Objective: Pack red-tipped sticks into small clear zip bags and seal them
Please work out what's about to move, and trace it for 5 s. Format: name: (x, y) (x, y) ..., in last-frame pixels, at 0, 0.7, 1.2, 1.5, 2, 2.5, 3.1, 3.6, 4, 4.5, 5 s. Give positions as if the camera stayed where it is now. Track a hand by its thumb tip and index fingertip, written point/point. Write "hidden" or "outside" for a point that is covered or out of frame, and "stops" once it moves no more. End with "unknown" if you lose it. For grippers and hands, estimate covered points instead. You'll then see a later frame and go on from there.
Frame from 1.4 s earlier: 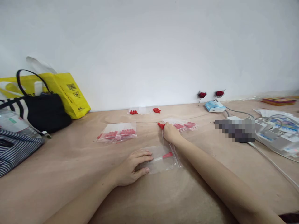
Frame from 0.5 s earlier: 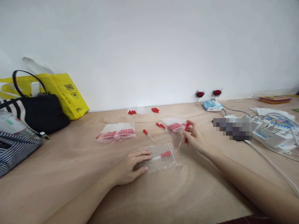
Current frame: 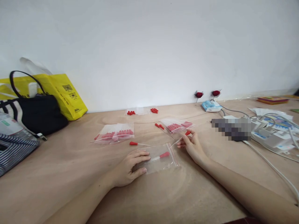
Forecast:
clear dropper with red tip: (181, 138) (160, 155) (157, 159) (157, 159) (157, 159) (157, 159) hidden hidden hidden hidden hidden
clear dropper with red tip: (141, 144) (141, 144) (141, 144) (139, 143) (183, 138) (179, 140) (158, 156) (157, 155) (157, 155) (157, 155) hidden
clear dropper with red tip: (162, 129) (162, 129) (162, 129) (162, 129) (162, 129) (162, 129) (162, 129) (160, 128) (161, 127) (185, 138) (166, 148)
left hand: (145, 170)/(151, 159) (145, 169)/(149, 153) (146, 170)/(151, 157) (145, 168)/(151, 158) (144, 170)/(151, 158) (145, 170)/(151, 156) (144, 170)/(150, 155) (144, 171)/(151, 155) (144, 171)/(151, 156) (145, 170)/(151, 157) (145, 170)/(150, 152)
right hand: (182, 134)/(186, 131) (170, 152)/(166, 154) (158, 141)/(160, 141) (138, 145)/(137, 138) (183, 132)/(188, 125) (181, 135)/(184, 133) (168, 150)/(167, 154) (160, 127)/(158, 127) (159, 119)/(157, 118) (191, 131)/(192, 130) (175, 142)/(177, 141)

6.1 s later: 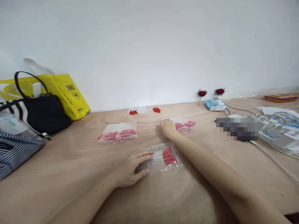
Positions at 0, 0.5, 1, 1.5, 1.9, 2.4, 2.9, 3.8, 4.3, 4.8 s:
clear zip bag of red-tipped droppers: (163, 157) (162, 158) (162, 157) (161, 158) (161, 158) (167, 148) (157, 138) stops
clear dropper with red tip: (178, 133) (189, 137) (173, 144) (162, 149) hidden hidden hidden hidden hidden hidden
left hand: (148, 171)/(155, 158) (148, 171)/(154, 156) (148, 171)/(152, 151) (148, 172)/(154, 152) (148, 171)/(153, 152) (155, 156)/(156, 151) (150, 151)/(152, 148) (150, 145)/(152, 147) (150, 146)/(150, 148) (150, 146)/(148, 149)
right hand: (164, 127)/(162, 126) (195, 128)/(196, 126) (182, 136)/(185, 136) (170, 146)/(172, 145) (166, 145)/(171, 143) (181, 145)/(182, 147) (169, 149)/(169, 148) (168, 145)/(164, 146) (170, 148)/(168, 146) (170, 145)/(172, 147)

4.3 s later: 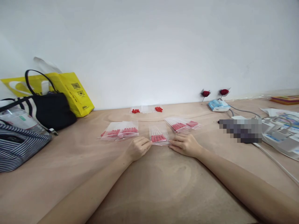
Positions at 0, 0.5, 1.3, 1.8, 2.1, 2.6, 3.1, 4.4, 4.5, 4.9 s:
clear zip bag of red-tipped droppers: (158, 135) (159, 136) (159, 136) (159, 136) (158, 136) (157, 136) (158, 136) (154, 125) stops
clear zip bag of red-tipped droppers: (176, 124) (176, 124) (176, 124) (176, 124) (176, 124) (176, 124) (176, 124) (178, 123) (179, 123) (170, 140)
left hand: (151, 144)/(152, 146) (151, 144)/(149, 147) (152, 145)/(153, 147) (154, 144)/(155, 147) (154, 144)/(154, 146) (154, 145)/(154, 146) (152, 145)/(150, 146) (178, 129)/(179, 130) (177, 129)/(179, 129) (163, 149)/(168, 147)
right hand: (171, 147)/(169, 145) (171, 144)/(173, 146) (170, 145)/(170, 145) (168, 144)/(169, 145) (160, 144)/(161, 145) (161, 143)/(163, 145) (167, 142)/(171, 144) (187, 130)/(187, 130) (187, 129)/(187, 129) (182, 147)/(180, 147)

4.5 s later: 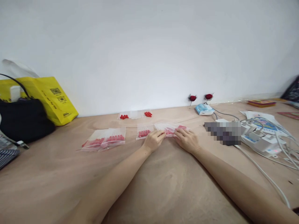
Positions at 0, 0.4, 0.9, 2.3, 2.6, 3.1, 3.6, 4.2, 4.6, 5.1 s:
clear zip bag of red-tipped droppers: (144, 131) (144, 131) (144, 131) (144, 131) (144, 131) (140, 133) (133, 135) (135, 134) (134, 133) (136, 137)
clear zip bag of red-tipped droppers: (166, 130) (156, 149) (142, 155) (143, 154) (145, 157) (157, 145) (147, 134) (149, 135) stops
clear zip bag of red-tipped droppers: (180, 127) (180, 127) (180, 127) (180, 127) (180, 127) (180, 127) (180, 127) (181, 129) (178, 129) (140, 158)
left hand: (165, 136)/(167, 135) (149, 159)/(154, 157) (135, 168)/(138, 167) (137, 168)/(141, 168) (138, 169)/(141, 169) (137, 137)/(141, 134) (143, 141)/(142, 133) (144, 141)/(147, 134) (144, 142)/(146, 134) (135, 174)/(141, 174)
right hand: (175, 135)/(175, 135) (169, 155)/(167, 155) (159, 161)/(158, 161) (163, 158)/(163, 159) (159, 162)/(158, 154) (172, 148)/(165, 142) (159, 136)/(151, 132) (186, 134)/(182, 131) (185, 132)/(182, 129) (149, 172)/(146, 168)

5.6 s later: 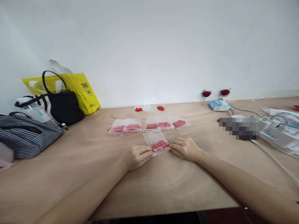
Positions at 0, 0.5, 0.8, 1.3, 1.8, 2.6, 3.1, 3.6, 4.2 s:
clear zip bag of red-tipped droppers: (157, 142) (159, 141) (159, 142) (157, 140) (159, 142) (167, 137) (167, 120) (171, 120) (171, 120)
clear zip bag of red-tipped droppers: (179, 123) (179, 123) (179, 123) (179, 123) (179, 123) (179, 123) (181, 122) (182, 122) (197, 137)
left hand: (151, 154)/(153, 155) (149, 151)/(152, 151) (150, 153)/(153, 153) (150, 152)/(153, 153) (151, 154)/(154, 155) (153, 156)/(154, 151) (150, 151)/(154, 149) (151, 151)/(154, 151) (166, 128)/(168, 122)
right hand: (171, 148)/(171, 149) (172, 149)/(175, 152) (171, 149)/(173, 151) (155, 152)/(158, 154) (169, 151)/(171, 153) (179, 146)/(171, 141) (174, 124)/(171, 122) (182, 121)/(187, 124) (203, 139)/(209, 142)

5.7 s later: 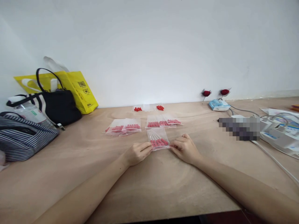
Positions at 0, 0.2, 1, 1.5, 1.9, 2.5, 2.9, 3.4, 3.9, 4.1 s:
clear zip bag of red-tipped droppers: (158, 139) (158, 139) (158, 136) (162, 140) (164, 140) (164, 143) (174, 142) (202, 117) (177, 120) (179, 120)
left hand: (151, 150)/(154, 150) (149, 150)/(153, 149) (151, 149)/(155, 150) (152, 151)/(156, 152) (152, 152)/(156, 153) (156, 155)/(159, 155) (150, 147)/(153, 142) (152, 141)/(154, 138) (134, 132)/(135, 127) (133, 130)/(136, 129)
right hand: (171, 146)/(171, 148) (172, 146)/(172, 149) (157, 147)/(159, 150) (172, 147)/(170, 149) (177, 149)/(175, 150) (171, 152)/(164, 143) (186, 149)/(177, 143) (208, 119)/(204, 116) (183, 124)/(179, 119) (186, 125)/(183, 120)

